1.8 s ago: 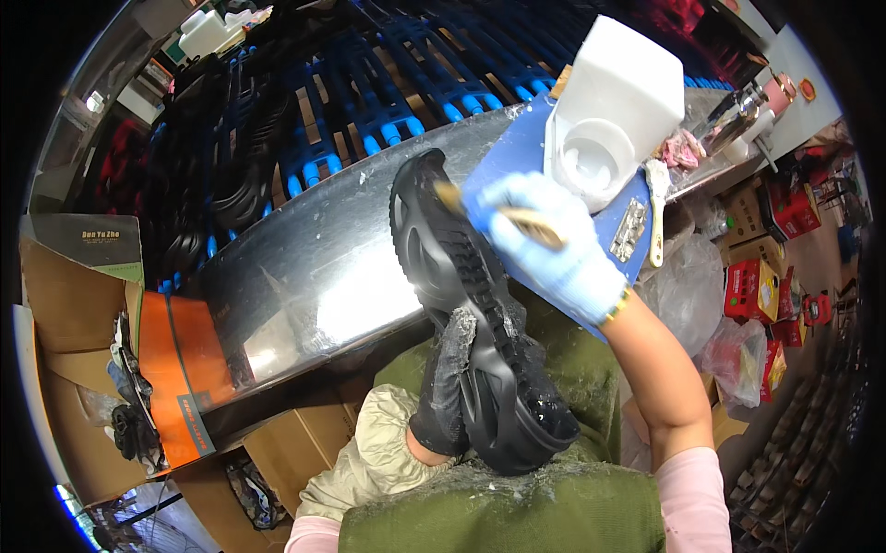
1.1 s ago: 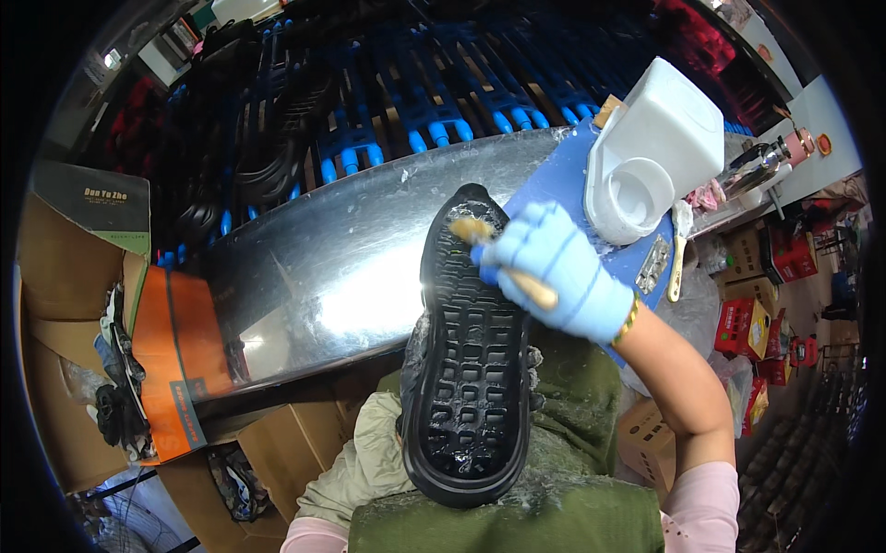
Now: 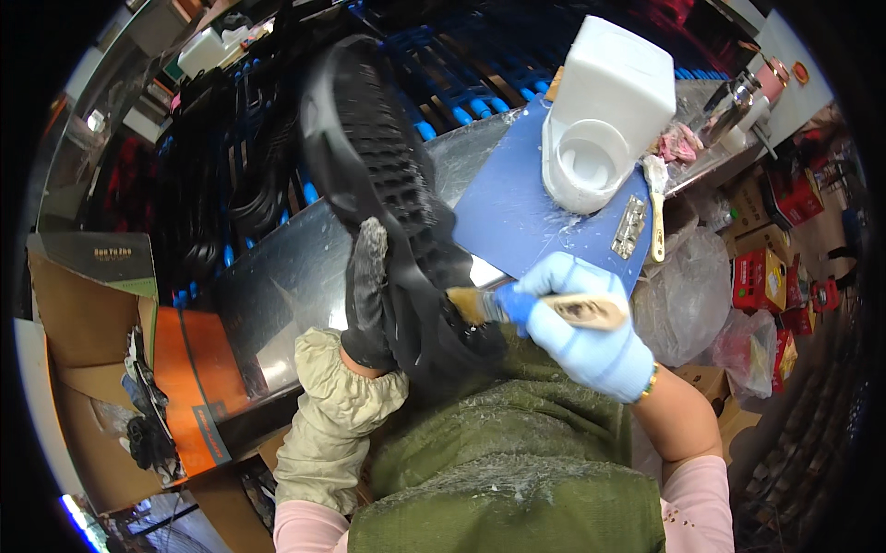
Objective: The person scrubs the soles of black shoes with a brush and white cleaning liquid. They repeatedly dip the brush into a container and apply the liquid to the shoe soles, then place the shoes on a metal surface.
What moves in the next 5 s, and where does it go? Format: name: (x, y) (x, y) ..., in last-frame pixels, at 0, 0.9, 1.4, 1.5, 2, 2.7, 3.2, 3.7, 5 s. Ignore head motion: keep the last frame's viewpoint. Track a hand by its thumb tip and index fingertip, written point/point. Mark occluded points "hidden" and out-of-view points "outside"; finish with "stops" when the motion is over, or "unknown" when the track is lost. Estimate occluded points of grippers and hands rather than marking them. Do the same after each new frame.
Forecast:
wooden-handled brush: (533, 308) (580, 209) (550, 356) (535, 364) (485, 305) (577, 72) (621, 148) (513, 353) (566, 269)
black shoe sole: (395, 221) (418, 258) (424, 276) (427, 275) (426, 306) (443, 351) (433, 335) (445, 339) (426, 341)
left hand: (385, 250)/(427, 231) (385, 293)/(458, 268) (418, 296)/(463, 274) (442, 313)/(468, 289) (380, 333)/(461, 318) (374, 359)/(464, 337) (375, 364)/(479, 340) (434, 368)/(466, 386) (384, 382)/(432, 369)
right hand: (520, 306)/(521, 304) (557, 202)/(551, 197) (577, 326)/(557, 335) (533, 338)/(524, 346) (470, 391)/(456, 356) (550, 136)/(541, 106) (659, 191)/(617, 157) (580, 321)/(523, 340) (598, 302)/(561, 250)

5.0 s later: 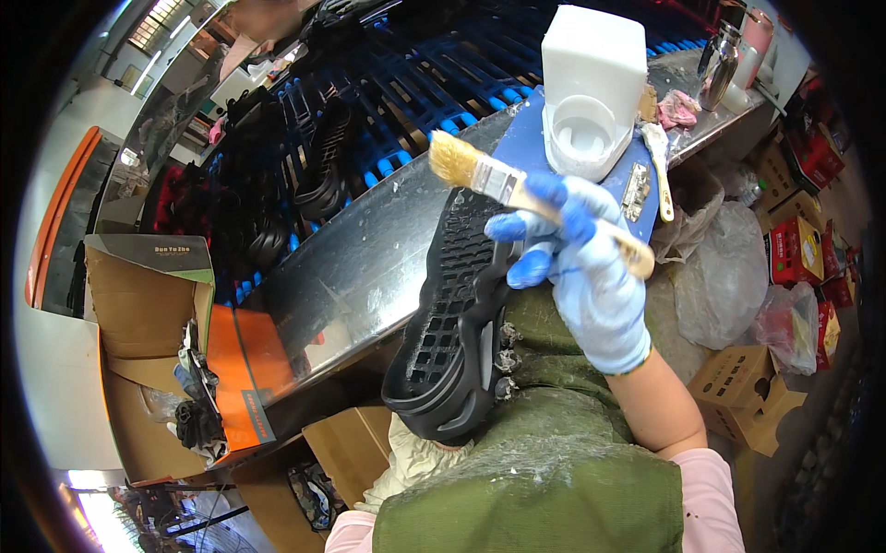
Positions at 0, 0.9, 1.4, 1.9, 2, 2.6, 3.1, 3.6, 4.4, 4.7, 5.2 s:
wooden-handled brush: (533, 200) (383, 245) outside (592, 10) (565, 4) (583, 7) (581, 5) (584, 6) outside (607, 78) (619, 125)
black shoe sole: (454, 311) (496, 302) (445, 270) outside outside outside outside outside outside hidden hidden
black shoe sole: (264, 221) (264, 221) (264, 221) (264, 221) (264, 221) (284, 188) (298, 167) (297, 265) (318, 192) (480, 289) (480, 288)
black shoe sole: (324, 160) (324, 160) (324, 160) (324, 160) (324, 160) (324, 160) (340, 138) (349, 268) (353, 260) stops
left hand: (410, 340)/(454, 327) (445, 338)/(501, 320) (388, 311)/(451, 276) outside (598, 129)/(614, 122) (248, 196)/(260, 192) (306, 167)/(307, 181) (320, 297)/(308, 300) (279, 268)/(248, 217) (446, 298)/(475, 288) (441, 314)/(502, 298)
right hand: (564, 222)/(529, 188) (426, 288)/(399, 282) (541, 19)/(544, 9) (564, 7)/(564, 5) (562, 8)/(562, 7) (577, 12)/(574, 9) (575, 12)/(573, 9) (576, 9)/(573, 8) outside (610, 66)/(589, 64) (619, 115)/(610, 123)

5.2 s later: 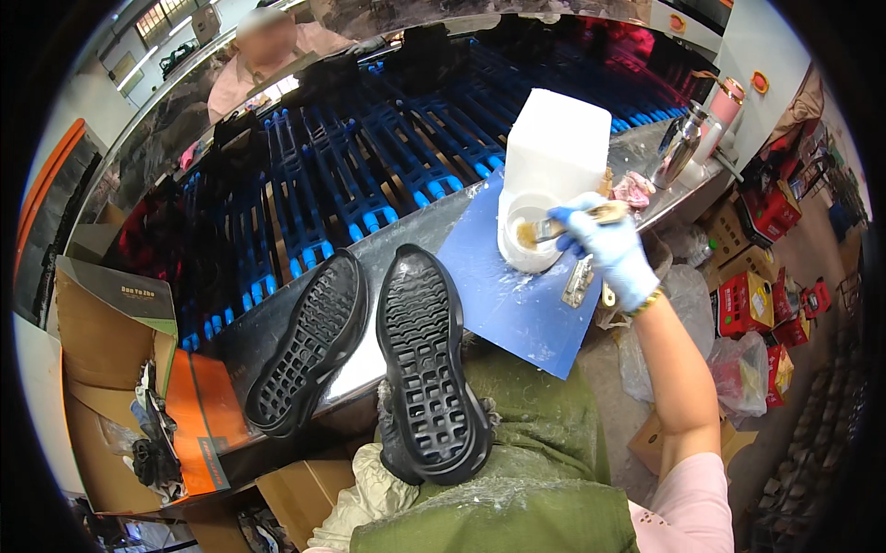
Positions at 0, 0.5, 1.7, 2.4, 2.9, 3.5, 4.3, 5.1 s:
wooden-handled brush: (570, 223) (474, 255) (455, 449) (555, 286) (541, 290) (483, 375) (486, 276) (477, 280)
black shoe sole: (426, 365) (431, 365) (420, 370) (430, 351) (431, 341) (443, 336) (448, 362) (422, 370)
left hand: (390, 387)/(446, 376) (398, 383)/(451, 374) (401, 390)/(446, 382) (372, 382)/(452, 373) (418, 372)/(461, 365) (419, 375)/(439, 355) (436, 383)/(475, 369) (392, 366)/(464, 360)
right hand: (572, 214)/(563, 219) (464, 248)/(459, 254) (446, 446)/(440, 445) (534, 284)/(527, 288) (562, 269)/(544, 269) (479, 374)/(482, 371) (488, 280)/(480, 281) (469, 291)/(456, 286)

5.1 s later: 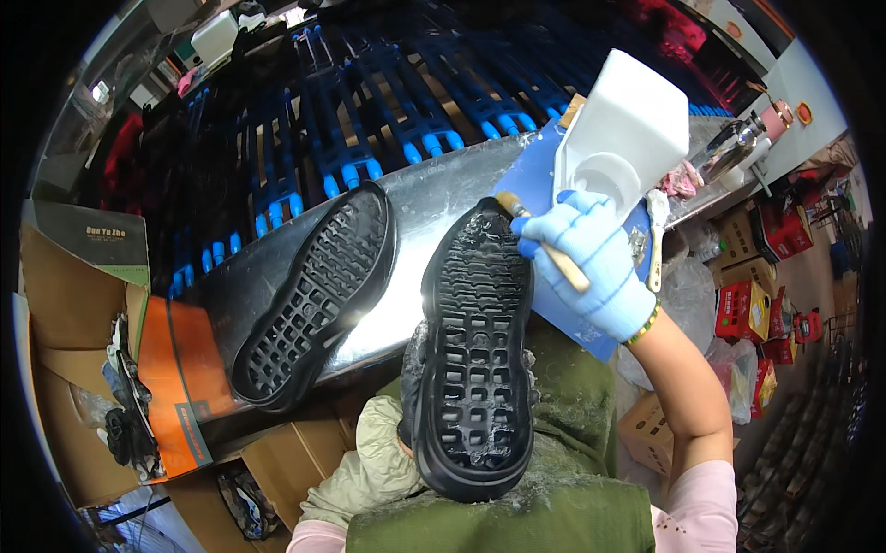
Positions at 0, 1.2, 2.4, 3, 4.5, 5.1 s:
wooden-handled brush: (543, 242) (616, 335) (566, 273) (632, 366) (693, 238) (603, 302)
black shoe sole: (475, 348) (482, 297) (483, 318) (460, 316) (478, 313) (458, 334)
left hand: (424, 335)/(506, 332) (423, 322)/(482, 318) (478, 345)/(518, 334) (446, 336)/(492, 333) (409, 319)/(505, 304) (397, 366)/(483, 356)
right hand: (530, 254)/(517, 246) (605, 321)/(601, 311) (562, 269)/(560, 276) (605, 374)/(603, 362) (682, 225)/(673, 222) (629, 286)/(596, 280)

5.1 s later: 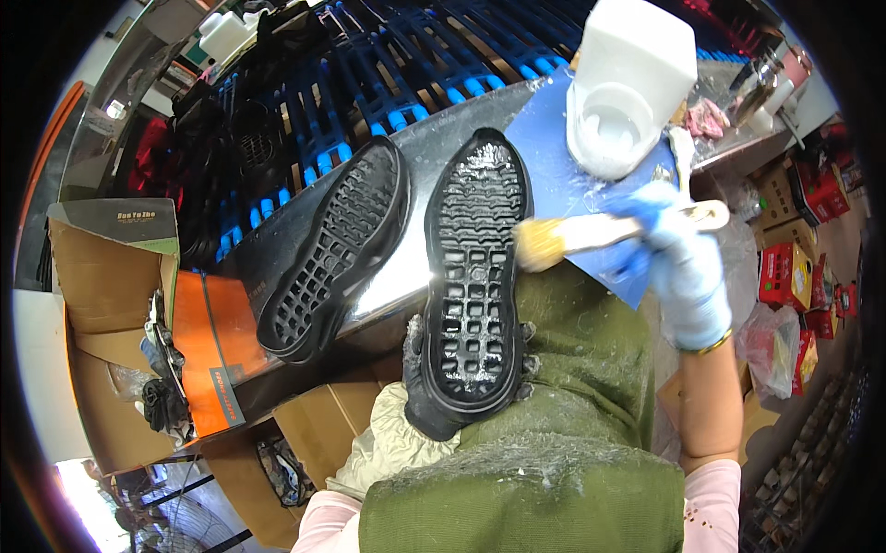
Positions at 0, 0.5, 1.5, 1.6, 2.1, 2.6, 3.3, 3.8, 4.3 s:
wooden-handled brush: (619, 229) (523, 361) (402, 409) (404, 457) (448, 203) (709, 66) (606, 247) (591, 204) (536, 187)
black shoe sole: (476, 276) (473, 276) (532, 273) (510, 263) (485, 304) (462, 281) (488, 272) (499, 274) (501, 271)
left hand: (415, 310)/(504, 299) (474, 309)/(515, 312) (438, 342)/(503, 328) (437, 337)/(504, 324) (432, 323)/(504, 311) (390, 342)/(481, 323) (439, 314)/(506, 303) (435, 330)/(495, 307) (506, 361)/(500, 312)
right hand: (643, 209)/(610, 207) (539, 324)/(521, 330) (394, 449)/(362, 425) (408, 486)/(358, 460) (461, 242)/(429, 233) (673, 79)/(682, 43) (649, 241)/(600, 237) (542, 251)/(559, 232) (520, 243)/(516, 221)

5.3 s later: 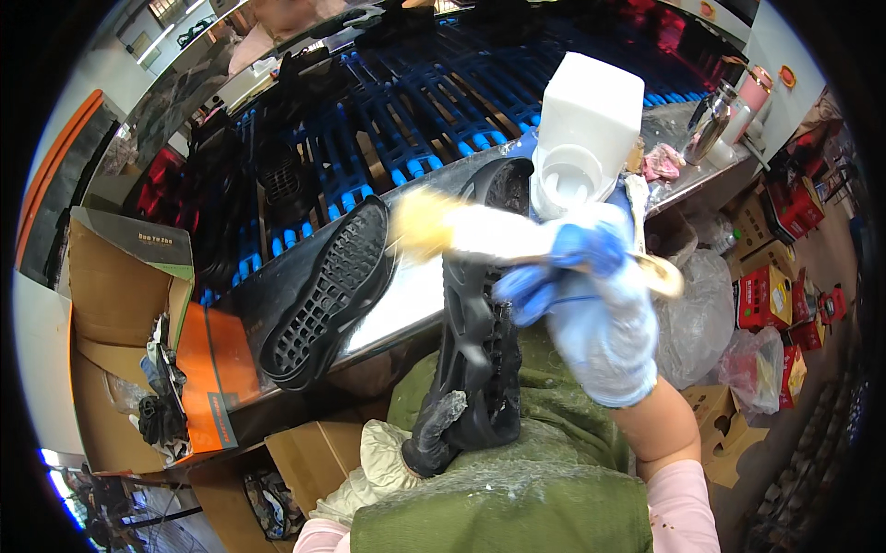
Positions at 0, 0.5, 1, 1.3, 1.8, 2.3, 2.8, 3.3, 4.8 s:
wooden-handled brush: (533, 243) (537, 189) (597, 55) (587, 61) (591, 54) (601, 180) (535, 220) (472, 317) (611, 199)
black shoe sole: (482, 307) (472, 315) (463, 180) outside outside hidden hidden hidden hidden
black shoe sole: (330, 293) (330, 293) (330, 293) (330, 293) (349, 305) (467, 307) (459, 304) (450, 319) (461, 281)
left hand: (447, 386)/(485, 361) (415, 387)/(463, 351) (345, 172)/(424, 133) outside (333, 322)/(326, 318) (396, 337)/(467, 321) (400, 340)/(480, 330) (433, 357)/(467, 351) (418, 315)/(490, 312)
right hand: (583, 251)/(548, 244) (597, 165)/(567, 175) (593, 42)/(576, 41) (592, 54)/(577, 49) (596, 51)/(580, 41) (593, 173)/(594, 177) (550, 201)/(533, 207) (466, 307)/(459, 307) (593, 194)/(590, 195)

